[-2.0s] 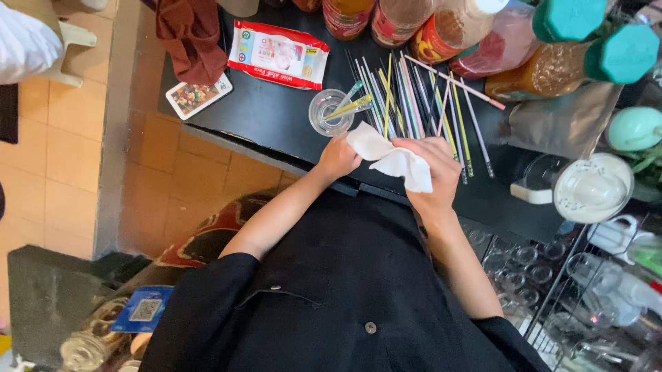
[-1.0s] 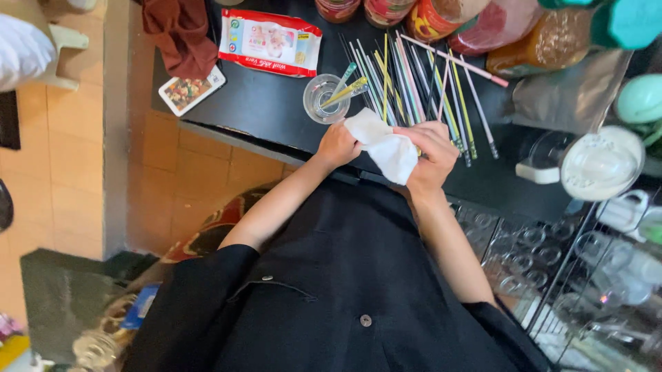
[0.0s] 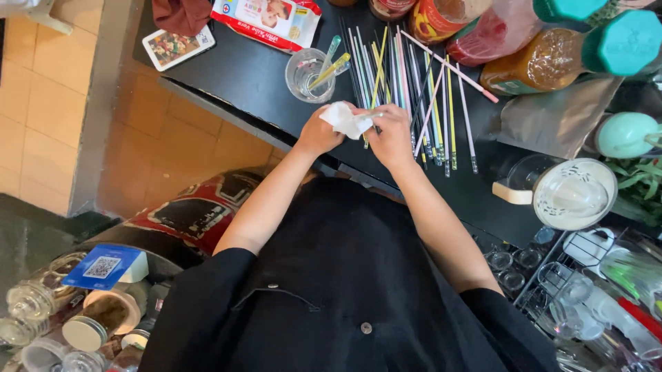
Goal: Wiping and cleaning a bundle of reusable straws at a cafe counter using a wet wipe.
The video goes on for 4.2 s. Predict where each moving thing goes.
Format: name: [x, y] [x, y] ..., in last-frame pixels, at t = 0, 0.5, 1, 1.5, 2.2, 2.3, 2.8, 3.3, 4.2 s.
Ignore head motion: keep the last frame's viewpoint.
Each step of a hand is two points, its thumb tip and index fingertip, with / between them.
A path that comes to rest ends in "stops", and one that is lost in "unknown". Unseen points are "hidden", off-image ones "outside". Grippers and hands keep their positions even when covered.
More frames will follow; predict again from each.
white wet wipe: [346, 120] [514, 139] [464, 151] [428, 144] [400, 150] [392, 149] [365, 151] [352, 142] [353, 143]
pale grey-blue straw: [367, 115] [373, 93] hidden hidden hidden hidden hidden hidden hidden
light blue straw: [328, 58] [328, 58] [328, 58] [355, 97] [386, 140] [372, 145] [371, 138] hidden hidden
left hand: [348, 126]/[358, 115] [371, 147]/[372, 140] [361, 118]/[361, 97] [291, 72]/[307, 62] [340, 167]/[348, 150] [342, 160]/[349, 153] [344, 131]/[348, 126] stops
right hand: [366, 129]/[359, 116] [526, 148]/[514, 126] [475, 152]/[457, 139] [440, 145]/[423, 131] [396, 141]/[390, 126] [390, 141]/[387, 128] [365, 147]/[362, 133] [352, 139]/[350, 123] [351, 140]/[350, 126]

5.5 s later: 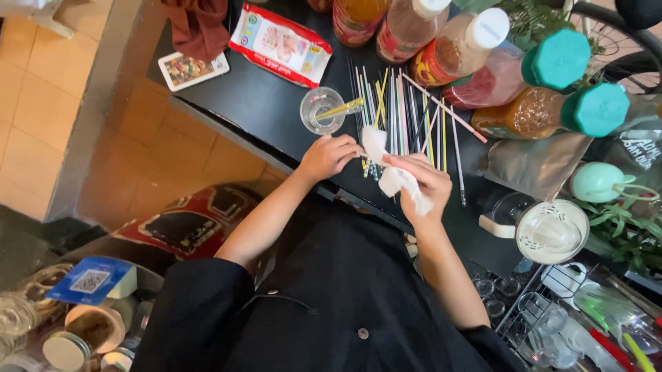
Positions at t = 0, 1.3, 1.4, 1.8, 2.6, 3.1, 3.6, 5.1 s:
white wet wipe: [393, 172] [358, 164] [355, 167] [365, 185] [374, 178] [353, 159] [373, 187] [360, 150]
light blue straw: [370, 157] [360, 167] [360, 168] [359, 166] [358, 161] [375, 156] [352, 159] hidden
right hand: [399, 172]/[389, 156] [360, 171]/[355, 154] [361, 171]/[357, 153] [362, 182]/[366, 165] [370, 176]/[374, 157] [356, 163]/[355, 153] [376, 177]/[379, 168] [367, 153]/[367, 140]

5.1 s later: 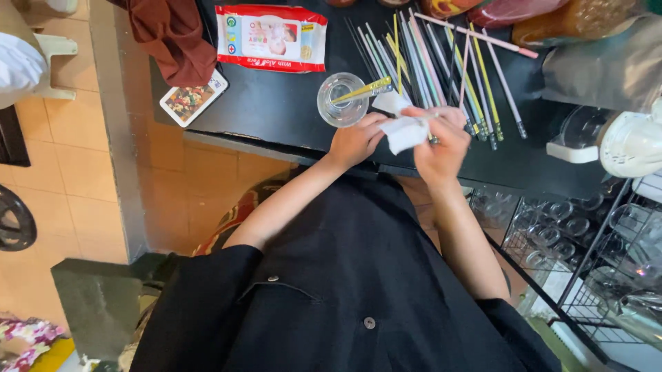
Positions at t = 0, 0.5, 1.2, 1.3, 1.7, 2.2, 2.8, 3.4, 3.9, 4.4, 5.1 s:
white wet wipe: [400, 125] [397, 128] [541, 103] [528, 106] [517, 129] [489, 121] [478, 134] [401, 131] [448, 131] [425, 144] [400, 118]
light blue straw: hidden [421, 116] [430, 88] [423, 102] [423, 102] [423, 102] hidden hidden hidden hidden hidden
yellow straw: [361, 91] [361, 91] [361, 91] [361, 91] [361, 91] [386, 133] [492, 112] [414, 126] [421, 128] [412, 128] hidden
left hand: [383, 135]/[389, 123] [386, 135]/[395, 121] [409, 142]/[402, 137] [408, 142]/[391, 141] [390, 90]/[388, 52] [351, 267]/[383, 214] [423, 172]/[427, 174] [388, 130]/[389, 122] [399, 131]/[401, 124] [389, 134]/[401, 126] [391, 133]/[393, 120]
right hand: [409, 125]/[405, 112] [405, 130]/[402, 115] [546, 108]/[541, 80] [540, 109]/[530, 84] [526, 128]/[518, 103] [504, 119]/[486, 94] [484, 125]/[474, 102] [413, 141]/[405, 119] [451, 133]/[451, 107] [418, 143]/[411, 111] [418, 124]/[412, 102]

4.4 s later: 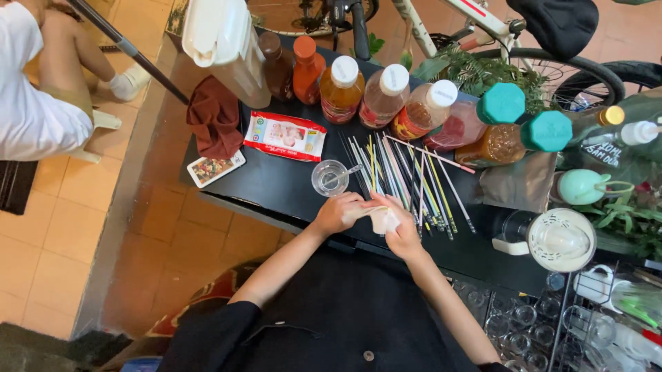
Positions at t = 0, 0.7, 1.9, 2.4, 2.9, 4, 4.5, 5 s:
white wet wipe: [384, 219] [367, 200] [374, 209] [364, 210] [434, 223] [453, 211] [515, 204] [475, 225]
yellow straw: [376, 209] hidden [384, 210] [387, 206] [472, 216] [409, 210] [414, 203] [412, 186]
left hand: [359, 213]/[368, 207] [362, 214]/[364, 205] [363, 212]/[365, 205] [358, 213]/[359, 210] [384, 219]/[387, 221] [344, 222]/[342, 218] [357, 221]/[359, 219] [378, 209]/[379, 200]
right hand: [379, 218]/[373, 193] [376, 200]/[372, 184] [384, 206]/[378, 196] [372, 211]/[369, 202] [438, 218]/[440, 210] [458, 207]/[461, 195] [522, 213]/[522, 189] [483, 218]/[460, 202]

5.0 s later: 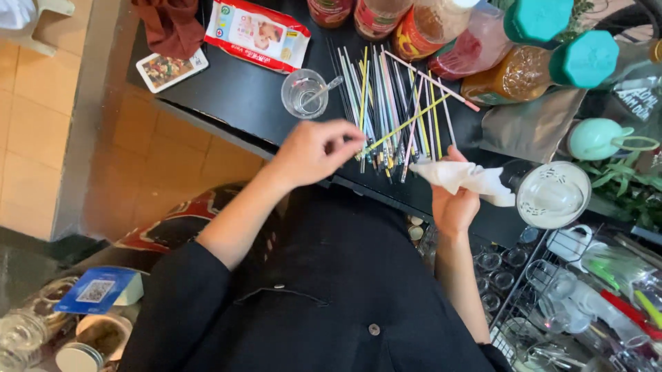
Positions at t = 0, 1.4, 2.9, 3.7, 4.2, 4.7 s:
white wet wipe: [463, 178] [441, 143] [381, 153] [385, 153] [512, 172] [471, 144]
pale grey straw: [323, 90] [386, 165] [406, 144] [447, 147] [472, 179] [314, 127]
left hand: [357, 148]/[360, 138] [330, 184]/[342, 169] [343, 174]/[355, 166] [343, 166]/[353, 156] [380, 190]/[384, 182] [333, 179]/[337, 173]
right hand: [474, 172]/[454, 151] [455, 140]/[449, 117] [383, 153]/[374, 147] [396, 156]/[395, 142] [512, 186]/[522, 162] [475, 147]/[484, 134]

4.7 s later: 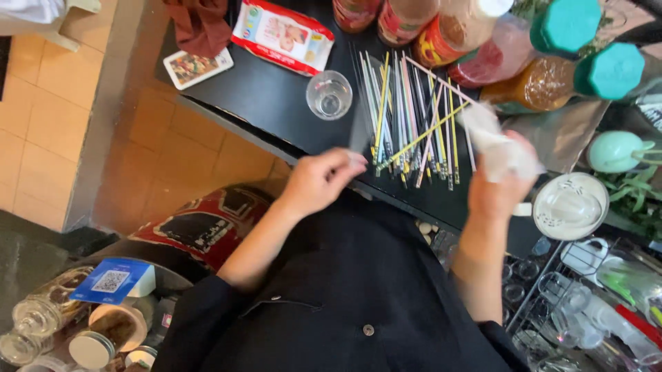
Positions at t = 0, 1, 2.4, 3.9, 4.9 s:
white wet wipe: [499, 147] [436, 160] [378, 176] [354, 159] [366, 181]
yellow straw: [422, 136] [422, 136] [422, 136] [462, 121] hidden
pale grey straw: [358, 119] [342, 108] stops
small bunch of pastel straws: hidden hidden hidden [452, 115] [461, 227]
left hand: [360, 175]/[364, 170] [329, 69]/[317, 53] [375, 180]/[386, 161] [347, 164]/[356, 153] [359, 184]/[370, 177]
right hand: [503, 150]/[512, 137] [438, 168]/[448, 152] [382, 176]/[386, 149] [450, 133]/[455, 129] [458, 195]/[444, 206]

